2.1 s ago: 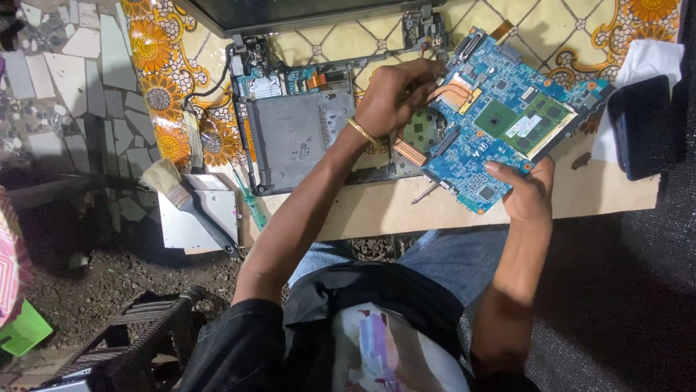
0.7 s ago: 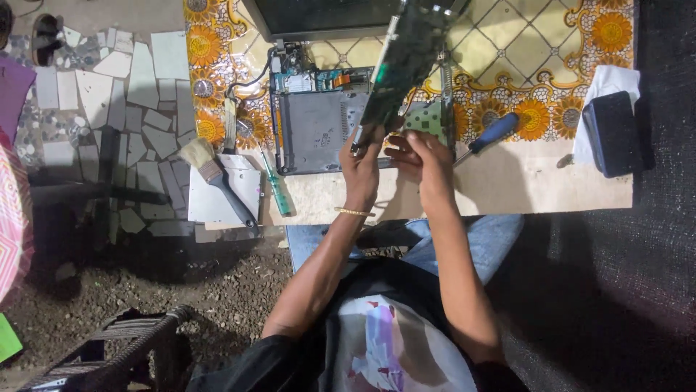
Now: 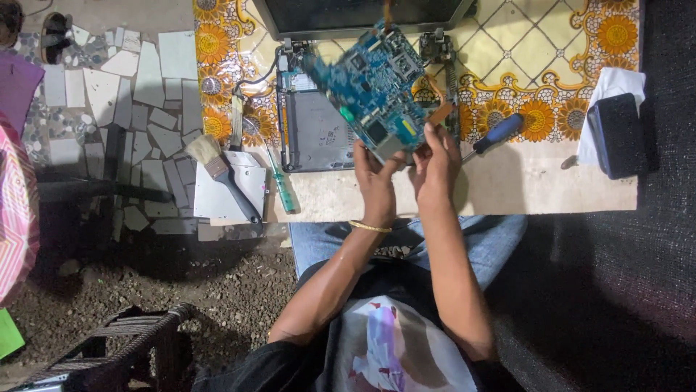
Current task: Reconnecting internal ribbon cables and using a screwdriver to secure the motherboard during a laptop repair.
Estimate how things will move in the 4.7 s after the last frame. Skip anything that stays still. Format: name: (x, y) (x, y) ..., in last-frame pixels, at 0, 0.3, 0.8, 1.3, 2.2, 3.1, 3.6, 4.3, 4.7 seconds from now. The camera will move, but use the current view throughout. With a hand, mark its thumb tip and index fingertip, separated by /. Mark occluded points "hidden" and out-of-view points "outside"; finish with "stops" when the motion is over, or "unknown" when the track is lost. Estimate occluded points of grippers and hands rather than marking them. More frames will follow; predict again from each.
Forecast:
blue laptop motherboard: (381, 93) (403, 101) (416, 102) (410, 111) (405, 114) (398, 111) (404, 111) stops
left hand: (404, 153)/(380, 133) (403, 150)/(404, 149) (337, 142)/(336, 141) (349, 75)/(346, 77) (369, 126)/(359, 123) (358, 118)/(355, 118) (367, 122)/(361, 122) (374, 130)/(367, 127) (378, 126)/(369, 122)
right hand: (429, 126)/(438, 129) (458, 107)/(468, 99) (469, 89)/(481, 80) (466, 96)/(478, 83) (452, 91)/(463, 85) (461, 118)/(466, 105) stops

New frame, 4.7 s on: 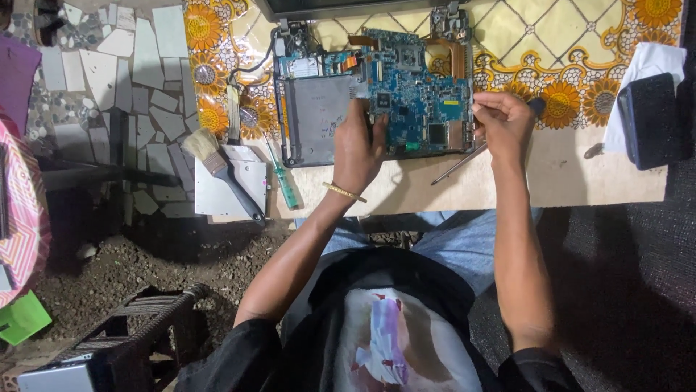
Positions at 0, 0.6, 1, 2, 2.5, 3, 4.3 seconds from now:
left hand: (383, 118)/(373, 114) (377, 122)/(362, 122) (380, 127)/(359, 124) (359, 140)/(347, 137) (366, 142)/(350, 150) (366, 140)/(353, 134) (357, 152)/(355, 143)

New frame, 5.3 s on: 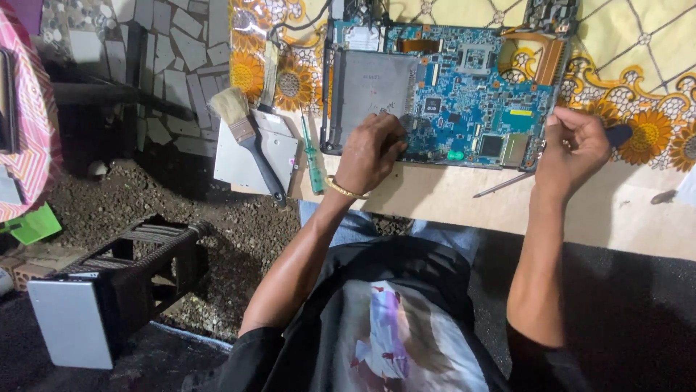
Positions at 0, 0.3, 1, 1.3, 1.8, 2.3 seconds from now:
left hand: (401, 146)/(397, 145) (403, 147)/(400, 146) (418, 160)/(398, 144) (414, 158)/(403, 138) (422, 47)/(422, 52) (409, 59)/(409, 21)
right hand: (549, 119)/(556, 111) (549, 119)/(556, 111) (558, 103)/(572, 91) (412, 71)/(441, 19) (426, 67)/(444, 25) (419, 63)/(442, 18)

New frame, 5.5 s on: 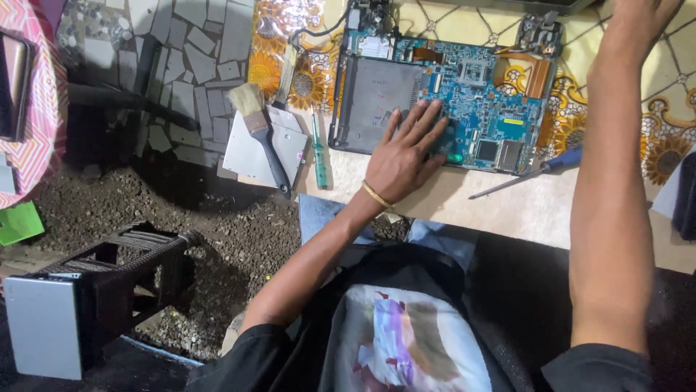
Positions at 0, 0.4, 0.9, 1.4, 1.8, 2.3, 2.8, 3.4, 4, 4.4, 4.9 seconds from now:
left hand: (444, 159)/(448, 120) (368, 247)/(360, 253) (349, 212)/(350, 215) (343, 208)/(342, 195) (343, 211)/(345, 196) (343, 205)/(347, 210) (346, 204)/(344, 195) (347, 207)/(343, 195) (349, 205)/(345, 195) stops

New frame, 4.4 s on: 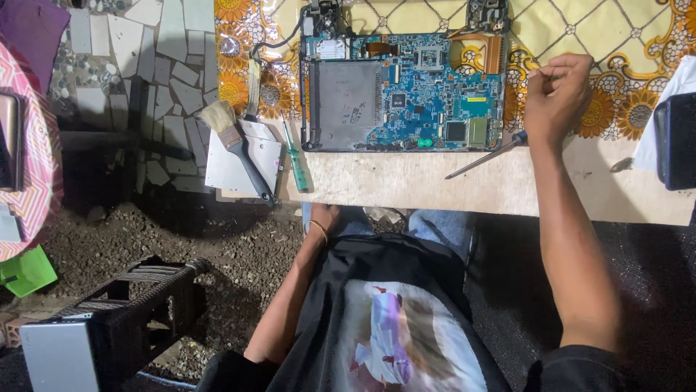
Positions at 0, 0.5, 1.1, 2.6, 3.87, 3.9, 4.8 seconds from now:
blue-handled screwdriver: (519, 138) (519, 138) (519, 138) (543, 173) (495, 163) stops
left hand: (339, 203)/(333, 194) (340, 201)/(334, 194) (343, 200)/(337, 194) (349, 199)/(341, 195) (452, 200)/(448, 184) (461, 202)/(454, 183) (461, 184)/(461, 177)
right hand: (539, 71)/(555, 63) (537, 74)/(552, 66) (544, 79)/(553, 71) (554, 109)/(561, 110) (523, 113)/(529, 108) (523, 114)/(529, 108) (516, 114)/(518, 108)

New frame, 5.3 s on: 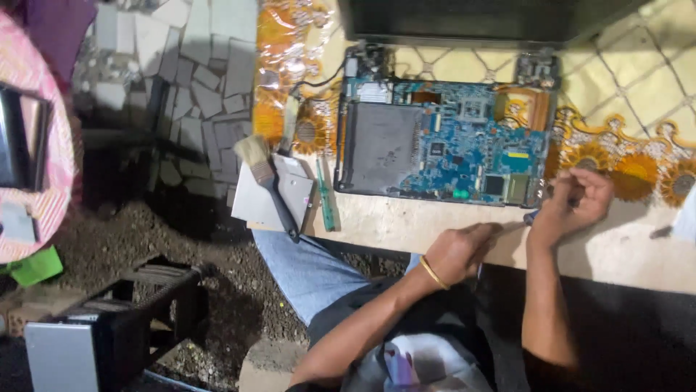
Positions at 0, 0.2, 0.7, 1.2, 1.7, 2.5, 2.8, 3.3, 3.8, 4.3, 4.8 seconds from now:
blue-handled screwdriver: (529, 220) (529, 217) (524, 230) (460, 276) (371, 331) (372, 336) (382, 342) (381, 346) (379, 335) (374, 303) (378, 301)
left hand: (492, 242)/(501, 226) (489, 239)/(500, 223) (481, 253)/(493, 245) (428, 302)/(435, 303) (403, 347)/(410, 316) (384, 346)/(378, 323) (395, 355)/(389, 334) (393, 355)/(387, 336) (391, 340)/(385, 326) (377, 304)/(377, 292) (387, 303)/(383, 290)
right hand: (571, 174)/(576, 174) (574, 176)/(578, 174) (603, 189)/(623, 189) (491, 227)/(500, 224) (424, 257)/(434, 255) (450, 239)/(455, 229) (454, 244)/(460, 229) (463, 250)/(460, 229) (455, 253)/(456, 231) (453, 239)/(459, 222) (455, 228)/(449, 227)

